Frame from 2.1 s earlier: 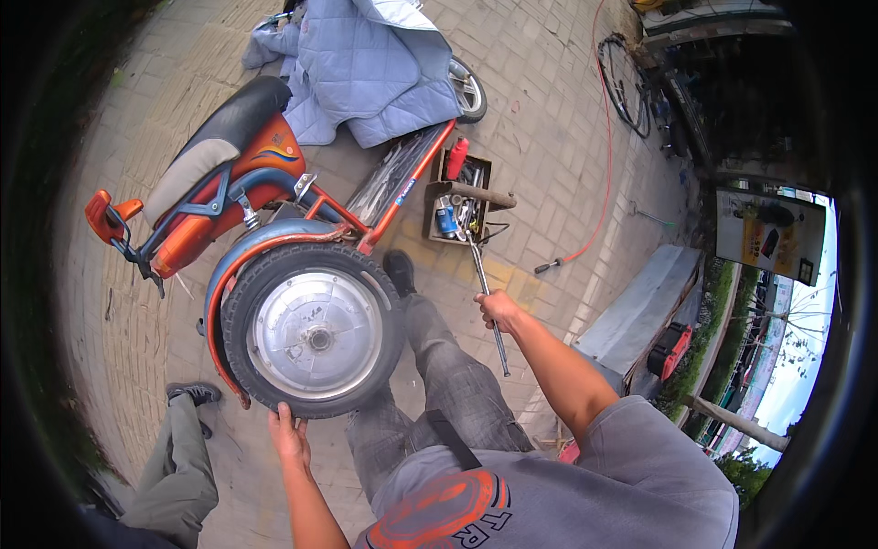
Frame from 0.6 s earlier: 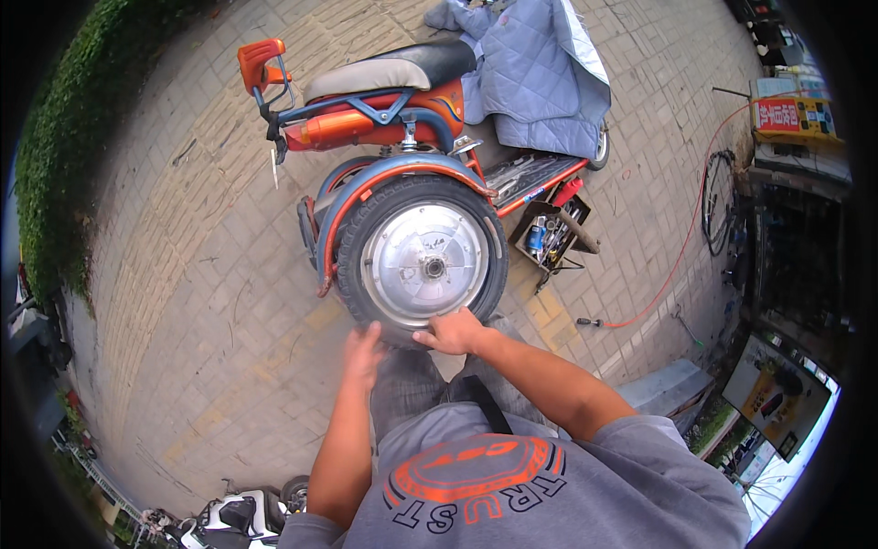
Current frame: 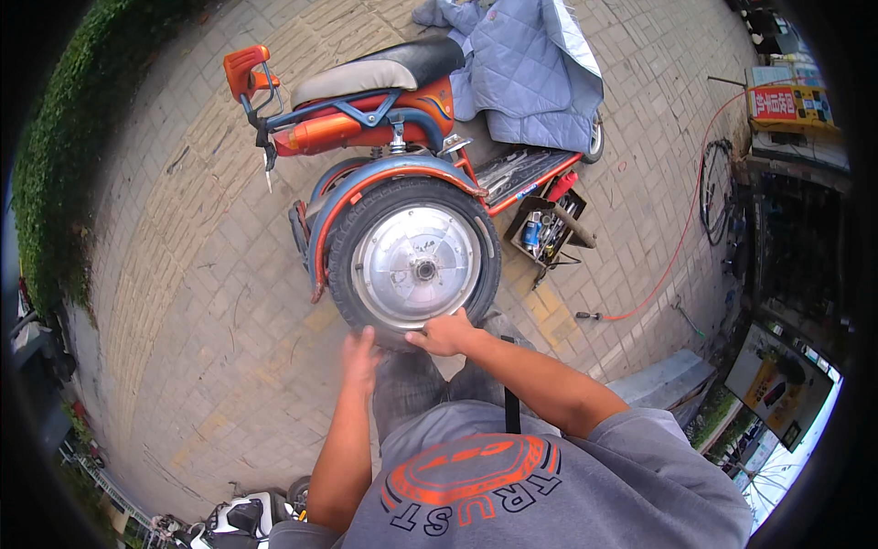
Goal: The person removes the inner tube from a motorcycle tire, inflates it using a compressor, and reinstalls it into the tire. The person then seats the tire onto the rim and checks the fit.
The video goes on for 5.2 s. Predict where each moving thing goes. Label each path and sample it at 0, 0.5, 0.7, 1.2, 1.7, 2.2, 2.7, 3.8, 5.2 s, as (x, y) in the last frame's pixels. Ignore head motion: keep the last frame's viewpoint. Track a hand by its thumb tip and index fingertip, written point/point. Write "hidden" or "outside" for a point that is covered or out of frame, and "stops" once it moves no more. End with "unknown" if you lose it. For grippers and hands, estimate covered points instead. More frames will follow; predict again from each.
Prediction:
black rubber inner tube: hidden hidden hidden hidden hidden hidden (411, 352) (422, 230) (422, 220)
left hand: (368, 328)/(367, 326) (367, 332)/(364, 329) (391, 330)/(379, 318) (424, 347)/(411, 342) (420, 341)/(411, 334) (424, 313)/(414, 301) (371, 364)/(367, 358) (353, 296)/(346, 295) (360, 297)/(361, 294)
right hand: (408, 338)/(431, 339) (405, 346)/(437, 344) (414, 330)/(435, 335) (432, 336)/(437, 331) (433, 331)/(437, 329) (432, 319)/(439, 315) (457, 340)/(446, 315) (430, 314)/(433, 299) (372, 300)/(372, 292)

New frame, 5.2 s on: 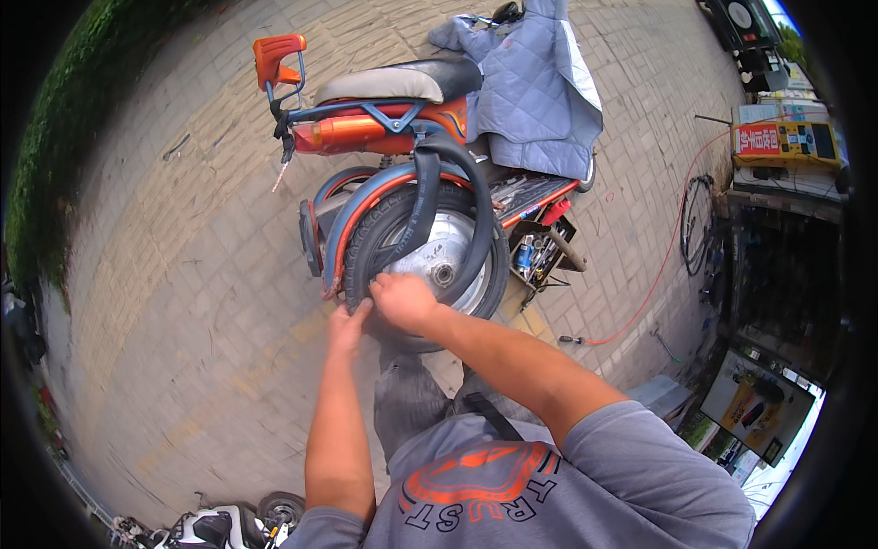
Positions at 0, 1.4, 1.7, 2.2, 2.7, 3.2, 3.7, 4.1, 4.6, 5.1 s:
black rubber inner tube: (439, 226) (442, 231) (445, 229) (443, 232) (440, 232) (439, 230) (441, 228) (441, 233) (437, 235) (432, 243)
left hand: (367, 301)/(366, 298) (375, 301)/(370, 291) (375, 299)/(366, 277) (377, 300)/(374, 288) (377, 301)/(372, 283) (377, 300)/(373, 287) (378, 302)/(372, 286) (374, 305)/(371, 295) (380, 315)/(372, 310) (367, 307)/(365, 302)
right hand: (384, 303)/(383, 295) (395, 304)/(395, 299) (397, 302)/(397, 297) (397, 301)/(395, 294) (400, 313)/(392, 302) (401, 315)/(400, 307) (401, 300)/(399, 295) (496, 286)/(502, 286) (430, 314)/(429, 303) (398, 321)/(384, 298)

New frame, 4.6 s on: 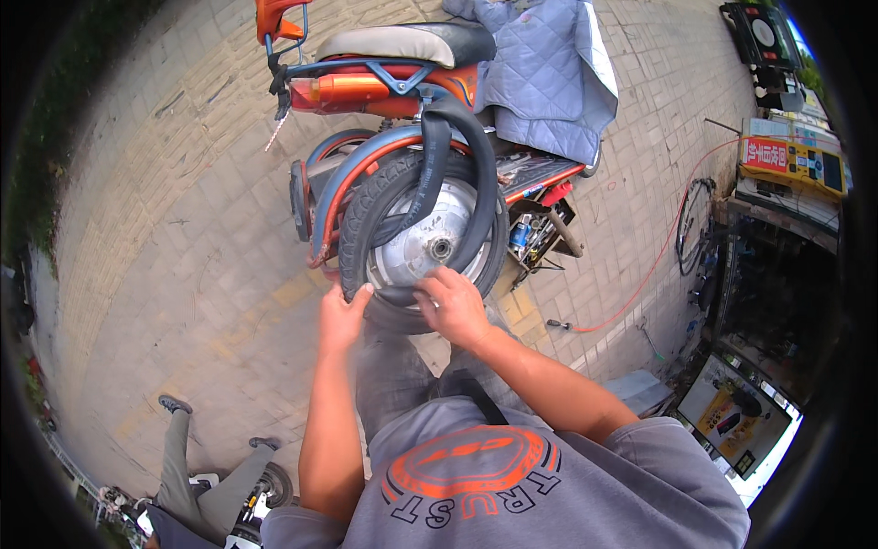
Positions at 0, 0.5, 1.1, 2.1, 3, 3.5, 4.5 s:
black rubber inner tube: (436, 206) (429, 214) (429, 218) (435, 219) stops
left hand: (369, 287)/(361, 281) (355, 278)/(353, 272) (353, 278)/(352, 274) (354, 278)/(351, 269) (343, 255)/(333, 238) (352, 267)/(349, 264) (365, 286)/(361, 278)
right hand: (422, 290)/(423, 279) (387, 295)/(375, 269) (379, 303)/(373, 269) (387, 284)/(376, 253) (388, 277)/(368, 244) (394, 278)/(373, 254) (394, 303)/(380, 274)

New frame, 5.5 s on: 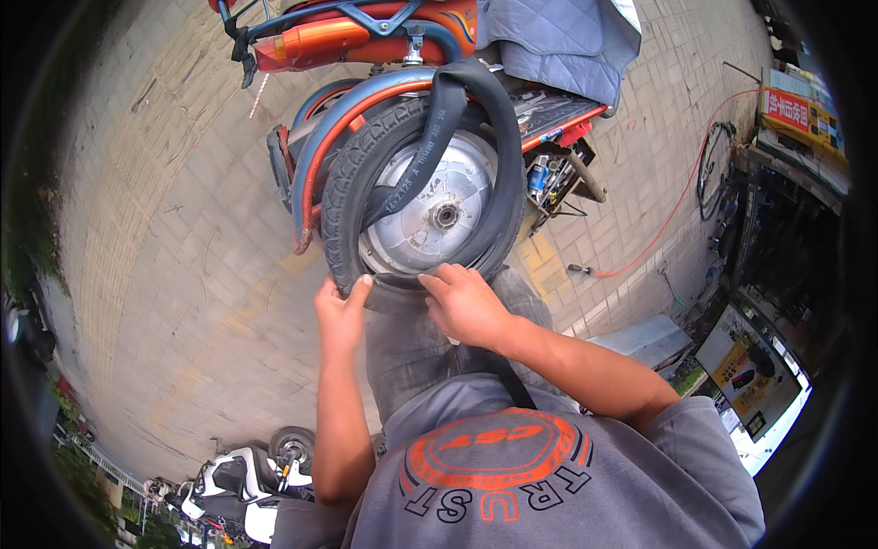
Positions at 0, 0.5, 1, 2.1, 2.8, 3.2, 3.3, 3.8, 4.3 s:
long steel socket wrench with pry tip: (553, 200) (553, 200) (550, 192) (587, 245) (436, 289) (463, 270) (482, 268) (417, 246) (414, 212)
left hand: (367, 276)/(359, 267) (335, 265)/(323, 253) (294, 299)/(284, 299) (371, 286)/(347, 258) (376, 276)/(363, 245) (385, 285)/(366, 261) (387, 287)/(368, 268) (396, 269)/(374, 254) (405, 256)/(380, 235)
right hand: (433, 304)/(423, 278) (526, 275)/(523, 265) (535, 214)/(538, 216) (585, 289)/(582, 281) (459, 320)/(439, 291) (481, 295)/(469, 271) (483, 289)/(481, 273) (409, 272)/(394, 262) (409, 251)/(393, 246)

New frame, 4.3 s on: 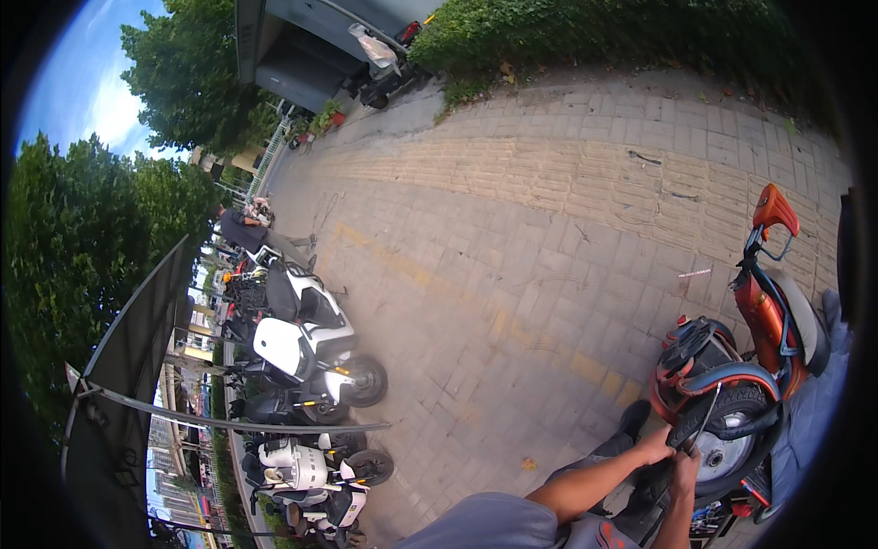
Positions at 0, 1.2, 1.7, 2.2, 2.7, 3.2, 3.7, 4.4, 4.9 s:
black rubber inner tube: (741, 439) (741, 439) (741, 439) (725, 445) (721, 497) (698, 526) outside outside outside
long steel socket wrench with pry tip: (693, 442) (688, 445) (683, 451) (668, 493) (649, 540) outside outside hidden hidden
left hand: (671, 453)/(674, 430) (671, 457)/(679, 438) (663, 454)/(665, 436) (661, 436)/(655, 411) (678, 454)/(672, 469) (679, 524)/(687, 515) outside outside unknown
right hand: (676, 454)/(676, 442) (677, 451)/(678, 446) (673, 449)/(677, 439) (670, 492)/(680, 483) (655, 543)/(661, 540) outside outside outside unknown

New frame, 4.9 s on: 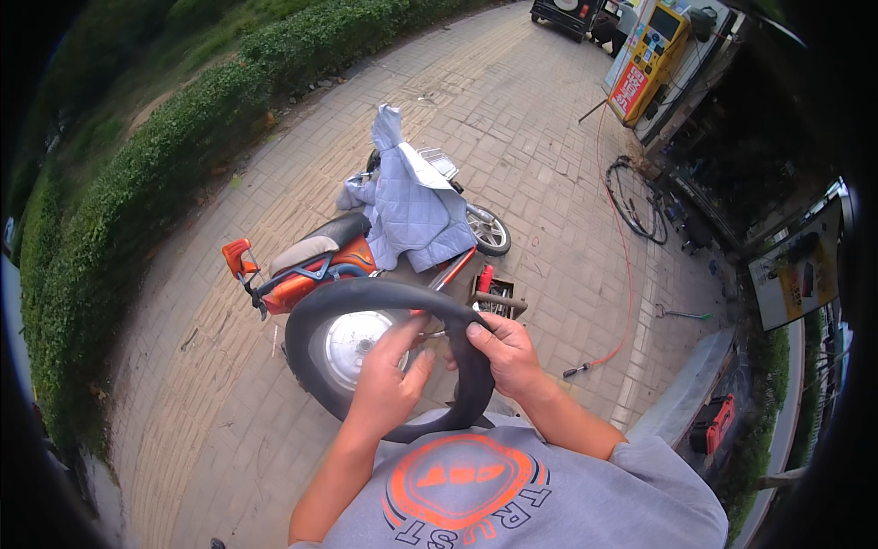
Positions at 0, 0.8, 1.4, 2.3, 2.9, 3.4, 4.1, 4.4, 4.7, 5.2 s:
black rubber inner tube: (390, 357) (444, 356) (490, 346) (449, 364) stops
orange air hose with metal coupler: (576, 369) (576, 369) (576, 369) (577, 371) (553, 362) (538, 362) (544, 362) (548, 357) stops
tire inflator gun with ribbed gauge: (511, 348) (511, 348) (511, 348) (511, 348) (507, 353) (511, 353) (528, 342) (538, 336) (543, 334) (545, 334)
left hand: (430, 354)/(426, 316) (437, 360)/(431, 352) (491, 349)/(486, 345) (483, 371)/(479, 375) (506, 363)/(498, 364) (509, 356)/(507, 359) (522, 344)/(523, 343) (534, 335)/(534, 336) (542, 334)/(540, 337) (545, 332)/(543, 337)
right hand: (471, 325)/(450, 324) (488, 408)/(496, 405) (579, 404)/(583, 415) (572, 376)/(571, 375) (554, 369)/(555, 364) (537, 366)/(541, 366) (541, 364)/(542, 367) stops

